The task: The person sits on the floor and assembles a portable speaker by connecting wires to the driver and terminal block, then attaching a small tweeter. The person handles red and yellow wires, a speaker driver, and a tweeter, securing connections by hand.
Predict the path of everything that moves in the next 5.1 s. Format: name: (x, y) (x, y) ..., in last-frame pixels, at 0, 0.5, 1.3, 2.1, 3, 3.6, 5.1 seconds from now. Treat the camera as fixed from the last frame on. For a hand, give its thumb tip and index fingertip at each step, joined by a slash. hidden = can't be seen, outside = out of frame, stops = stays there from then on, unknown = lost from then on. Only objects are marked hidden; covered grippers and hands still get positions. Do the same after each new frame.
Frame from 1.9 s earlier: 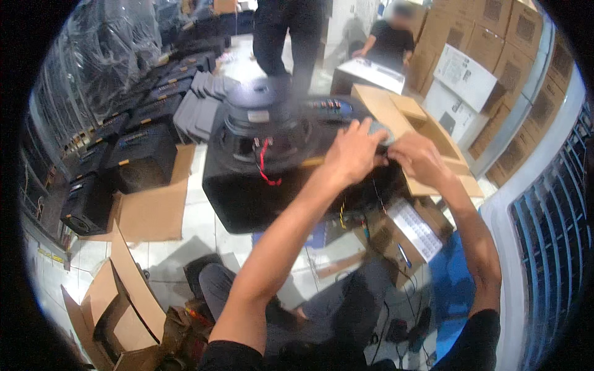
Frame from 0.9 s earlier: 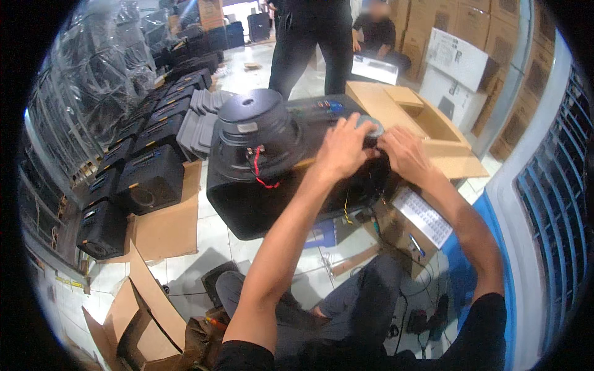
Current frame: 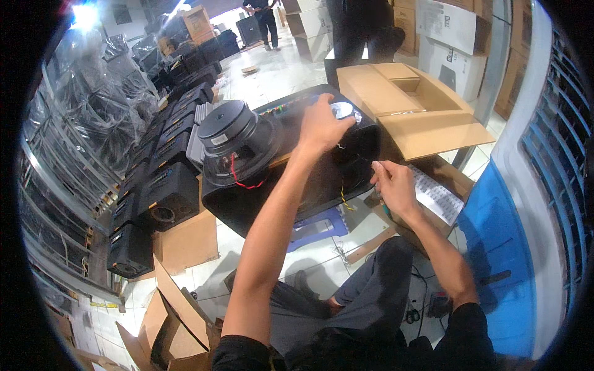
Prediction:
left hand: (353, 121)/(329, 98) (355, 124)/(327, 98) (341, 128)/(344, 104) (343, 130)/(346, 105) (348, 126)/(347, 103) (350, 127)/(346, 105) (351, 129)/(348, 106)
right hand: (373, 165)/(374, 174) (369, 155)/(371, 158) (376, 120)/(373, 121) (361, 113)/(361, 116) (370, 118)/(369, 113) (369, 112)/(367, 107) (368, 114)/(378, 106)

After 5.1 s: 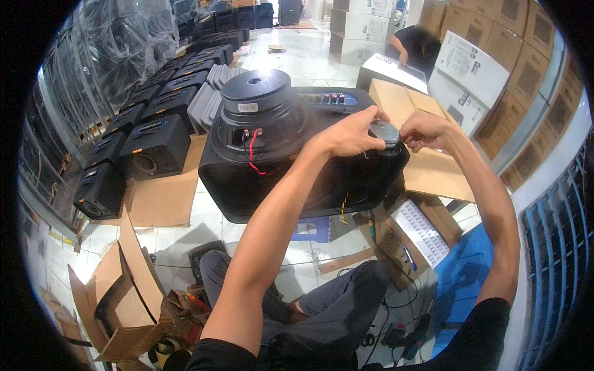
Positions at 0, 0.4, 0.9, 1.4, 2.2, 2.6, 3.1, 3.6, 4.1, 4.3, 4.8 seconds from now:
left hand: (381, 146)/(385, 122) (382, 146)/(385, 121) (379, 145)/(383, 120) (378, 145)/(381, 120) (379, 146)/(382, 121) (379, 146)/(382, 121) (377, 143)/(382, 119) (374, 145)/(382, 121) (369, 146)/(378, 123) (368, 146)/(378, 123) (375, 146)/(378, 121)
right hand: (399, 137)/(413, 133) (398, 136)/(411, 133) (401, 127)/(404, 137) (400, 135)/(400, 142) (402, 138)/(400, 133) (400, 138)/(398, 135) (404, 141)/(402, 137) (399, 148)/(398, 139) (404, 147)/(402, 134) (403, 147)/(400, 138) (398, 140)/(394, 136)

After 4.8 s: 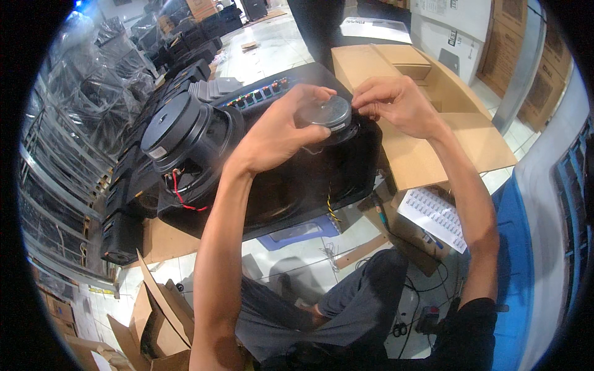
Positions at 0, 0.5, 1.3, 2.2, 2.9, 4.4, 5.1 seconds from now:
small silver-backed speaker driver: (328, 115) (329, 114) (335, 112) (339, 111) (340, 111) hidden hidden
left hand: (327, 132)/(326, 97) (325, 132)/(329, 100) (330, 130)/(333, 98) (332, 130)/(335, 96) (332, 129)/(333, 94) (271, 301)/(267, 299) (223, 347)/(220, 348)
right hand: (363, 112)/(356, 108) (365, 109)/(359, 104) (366, 109)/(380, 113) (369, 112)/(363, 105) (367, 96)/(371, 108) (371, 265)/(372, 260) (377, 260)/(382, 254)

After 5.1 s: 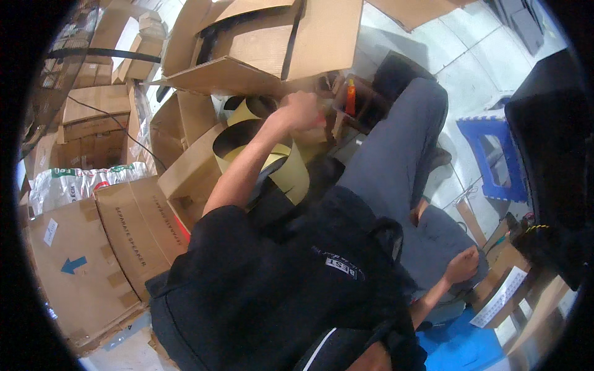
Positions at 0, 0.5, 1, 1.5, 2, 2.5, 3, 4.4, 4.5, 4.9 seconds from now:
round black tweeter: hidden hidden hidden (406, 127) (406, 127) (411, 113) (418, 89) (401, 270) stops
left hand: (317, 117)/(309, 112) (389, 195)/(394, 188) (363, 246)/(375, 236) (377, 255)/(390, 244) (392, 152)/(391, 147) (406, 121)/(414, 110) (421, 108)/(429, 59) (527, 231)/(521, 230) stops
right hand: (472, 248)/(474, 248) (387, 249)/(403, 234) (375, 254)/(394, 235) (383, 253)/(397, 243) (379, 257)/(394, 247) (369, 240)/(384, 230) (497, 235)/(497, 231) (514, 238)/(511, 233) (514, 239)/(512, 235) (516, 239)/(518, 239)

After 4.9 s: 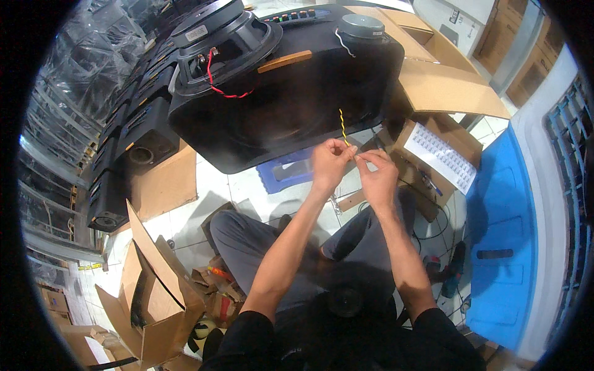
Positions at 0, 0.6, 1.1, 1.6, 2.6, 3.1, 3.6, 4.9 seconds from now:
round black tweeter: (344, 301) (344, 301) (344, 301) (344, 301) (347, 294) (355, 275) (361, 244) (332, 259)
left hand: (355, 147)/(350, 151) (349, 145)/(348, 146) (343, 152)/(343, 145) (346, 154)/(346, 150) (334, 208)/(336, 205) (324, 253)/(326, 249) (332, 259)/(330, 243) (348, 278)/(340, 245)
right hand: (358, 159)/(360, 156) (363, 162)/(366, 156) (367, 153)/(368, 153) (367, 165)/(362, 163) (342, 322)/(341, 290) (359, 287)/(362, 288) (387, 236)/(368, 236) (363, 262)/(359, 254)

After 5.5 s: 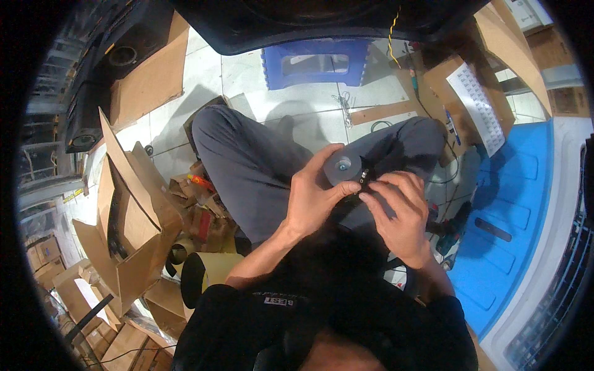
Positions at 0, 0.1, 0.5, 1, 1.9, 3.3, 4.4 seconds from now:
round black tweeter: (345, 168) (345, 169) (348, 175) (349, 175) (326, 152) (405, 62) (408, 64)
yellow and black twisted wire: (391, 39) (391, 39) (391, 39) (391, 39) (391, 39) (391, 39) (403, 41)
left hand: (363, 191)/(340, 148) (363, 194)/(341, 150) (362, 194)/(345, 153) (361, 189)/(342, 155) (329, 158)/(314, 135) (417, 83)/(386, 51) (408, 86)/(392, 46)
right hand: (366, 197)/(373, 185) (359, 202)/(369, 188) (358, 198)/(367, 199) (356, 203)/(357, 195) (403, 102)/(402, 96) (421, 87)/(426, 80) (433, 78)/(430, 76)

